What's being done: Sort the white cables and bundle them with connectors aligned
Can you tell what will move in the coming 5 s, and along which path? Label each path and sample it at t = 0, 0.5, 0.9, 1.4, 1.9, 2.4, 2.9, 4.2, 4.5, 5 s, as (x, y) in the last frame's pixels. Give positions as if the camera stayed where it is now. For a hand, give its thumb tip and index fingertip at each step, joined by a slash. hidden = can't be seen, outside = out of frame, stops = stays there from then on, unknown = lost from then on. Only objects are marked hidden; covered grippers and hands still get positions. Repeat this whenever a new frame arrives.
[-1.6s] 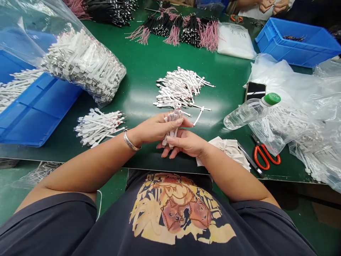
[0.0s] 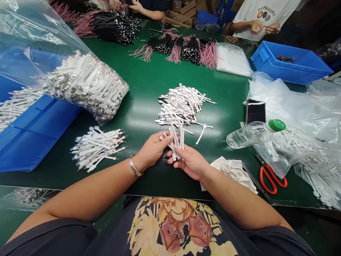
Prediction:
bundle of white cables: (176, 143) (175, 145) (172, 145) (168, 142) (164, 138) (163, 137) (162, 137) (163, 140) (163, 138) (166, 140)
single white cable: hidden hidden hidden hidden hidden (170, 135) (170, 135) (166, 174) stops
left hand: (175, 135)/(179, 138) (178, 139)/(181, 136) (177, 140)/(180, 136) (171, 132)/(174, 130) (166, 129)/(170, 125) (164, 127)/(168, 123) (165, 127)/(169, 124) (166, 129)/(171, 125) (165, 128)/(171, 123) (168, 130)/(174, 126)
right hand: (174, 146)/(170, 147) (172, 149)/(168, 152) (172, 151)/(166, 155) (170, 154)/(167, 154) (176, 146)/(173, 149) (180, 141)/(177, 148) (179, 143)/(178, 148) (173, 150)/(174, 157) (176, 150)/(177, 155) (174, 146)/(175, 151)

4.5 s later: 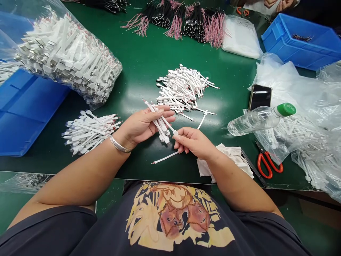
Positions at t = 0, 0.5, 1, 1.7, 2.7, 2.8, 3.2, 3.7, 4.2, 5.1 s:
bundle of white cables: (160, 123) (164, 125) (164, 125) (164, 120) (169, 123) (170, 124) (163, 120) (178, 131) (176, 129) (173, 129)
single white cable: (165, 158) (165, 158) (165, 158) (165, 158) (165, 158) (165, 158) (169, 175) (174, 169) stops
left hand: (164, 112)/(170, 107) (166, 114)/(173, 110) (166, 113)/(172, 109) (163, 109)/(169, 105) (165, 113)/(173, 108) (166, 114)/(174, 110) (165, 115)/(173, 109) (178, 143)/(168, 101) (180, 133)/(185, 132) (178, 129)/(180, 132)
right hand: (174, 136)/(176, 141) (173, 131)/(174, 137) (170, 133)/(172, 133) (169, 140)/(169, 139) (171, 134)/(171, 133) (169, 138)/(167, 136) (169, 142)/(165, 154) (171, 148)/(162, 143) (168, 144)/(162, 147) (168, 140)/(165, 147)

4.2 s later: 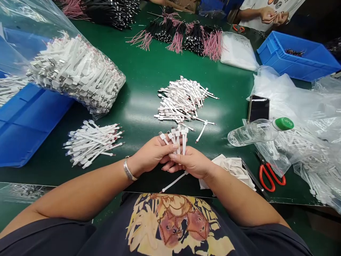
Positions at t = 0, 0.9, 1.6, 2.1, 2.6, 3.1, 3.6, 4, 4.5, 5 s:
bundle of white cables: (177, 142) (174, 141) (175, 142) (173, 143) (173, 145) (173, 146) (175, 166) (113, 142) hidden hidden
single white cable: (174, 181) (174, 181) (174, 181) (174, 181) (174, 181) (174, 181) (174, 181) (174, 181) (174, 181) (186, 163)
left hand: (181, 146)/(185, 144) (178, 141)/(181, 143) (179, 144)/(177, 149) (182, 148)/(181, 150) (182, 148)/(181, 153) (181, 147)/(182, 141) (172, 169)/(184, 155) (109, 153)/(111, 147) (164, 173)/(177, 165) unknown
right hand: (169, 157)/(163, 159) (169, 152)/(165, 158) (168, 155)/(165, 161) (167, 157)/(164, 166) (167, 159)/(163, 163) (167, 157)/(168, 166) (168, 178)/(173, 180) (183, 143)/(174, 142) (218, 132)/(201, 131) (272, 170)/(266, 163)

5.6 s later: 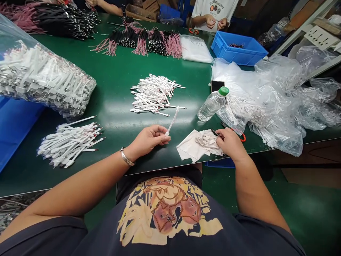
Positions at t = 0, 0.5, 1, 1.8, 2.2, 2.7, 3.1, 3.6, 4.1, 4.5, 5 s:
single white cable: (172, 122) (169, 121) (166, 120) (174, 123) (171, 121) (172, 122) (173, 123) (173, 121) (155, 132) (63, 140) hidden
slim metal knife tool: (216, 134) (224, 130) (214, 136) (176, 153) (179, 154) (181, 154) (181, 155) (183, 155) (213, 137) (222, 142) (222, 142)
left hand: (171, 138)/(168, 134) (168, 134)/(167, 134) (166, 132)/(166, 133) (163, 129)/(166, 126) (165, 132)/(164, 131) (166, 134)/(163, 134) (167, 135)/(163, 134) (167, 135)/(163, 134) (136, 141)/(144, 136) (58, 143)/(61, 137) (144, 112)/(151, 104)
right hand: (220, 138)/(216, 133) (225, 135)/(225, 124) (212, 138)/(212, 123) (165, 138)/(162, 127) (169, 138)/(164, 131) (169, 139)/(166, 134) (170, 139)/(168, 135) (173, 138)/(169, 132) (209, 137)/(211, 132) (198, 143)/(197, 140) (193, 145)/(191, 145)

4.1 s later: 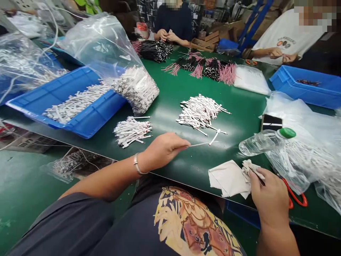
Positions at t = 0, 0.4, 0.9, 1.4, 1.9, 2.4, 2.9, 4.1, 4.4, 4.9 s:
single white cable: (197, 145) (131, 125) hidden hidden hidden hidden hidden hidden hidden hidden
slim metal knife tool: (258, 176) (269, 188) stops
bundle of white cables: hidden hidden hidden (196, 115) (194, 113) (200, 126) (194, 131) (198, 150) (196, 147) (197, 137)
left hand: (185, 148)/(190, 146) (130, 127)/(132, 123) (189, 123)/(197, 118) (198, 121)/(194, 117) (204, 113)/(193, 115) (217, 119)/(211, 130) (210, 134)/(206, 139) (207, 151)/(215, 150) (206, 150)/(212, 139) (206, 146)/(211, 144)
right hand: (253, 174)/(257, 170) (239, 175)/(238, 172) (231, 175)/(228, 174) (232, 174)/(228, 175) (235, 175)/(231, 174) (218, 127)/(203, 127) (210, 124)/(202, 126) (187, 151)/(182, 140) (187, 145)/(182, 138) (184, 146)/(180, 147)

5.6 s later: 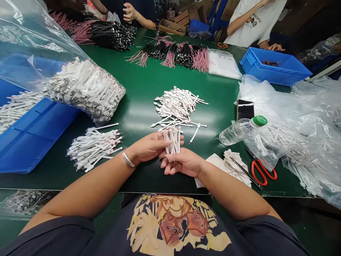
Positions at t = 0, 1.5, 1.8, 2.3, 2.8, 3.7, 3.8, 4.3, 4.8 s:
bundle of white cables: (172, 142) (181, 137) (183, 136) (174, 139) (173, 141) (172, 141) (172, 141) (169, 144) (169, 144)
left hand: (174, 142)/(181, 134) (174, 137)/(170, 139) (175, 137)/(169, 140) (178, 142)/(180, 136) (174, 137)/(177, 141) (174, 136)/(179, 136) (174, 137)/(179, 135) (175, 139)/(177, 145) (174, 139)/(173, 145)
right hand: (165, 156)/(161, 159) (171, 143)/(171, 143) (173, 141)/(174, 143) (168, 147)/(169, 147) (168, 146)/(165, 150) (168, 147)/(165, 150) (169, 147)/(165, 150) (169, 152)/(162, 156) (168, 153)/(161, 157)

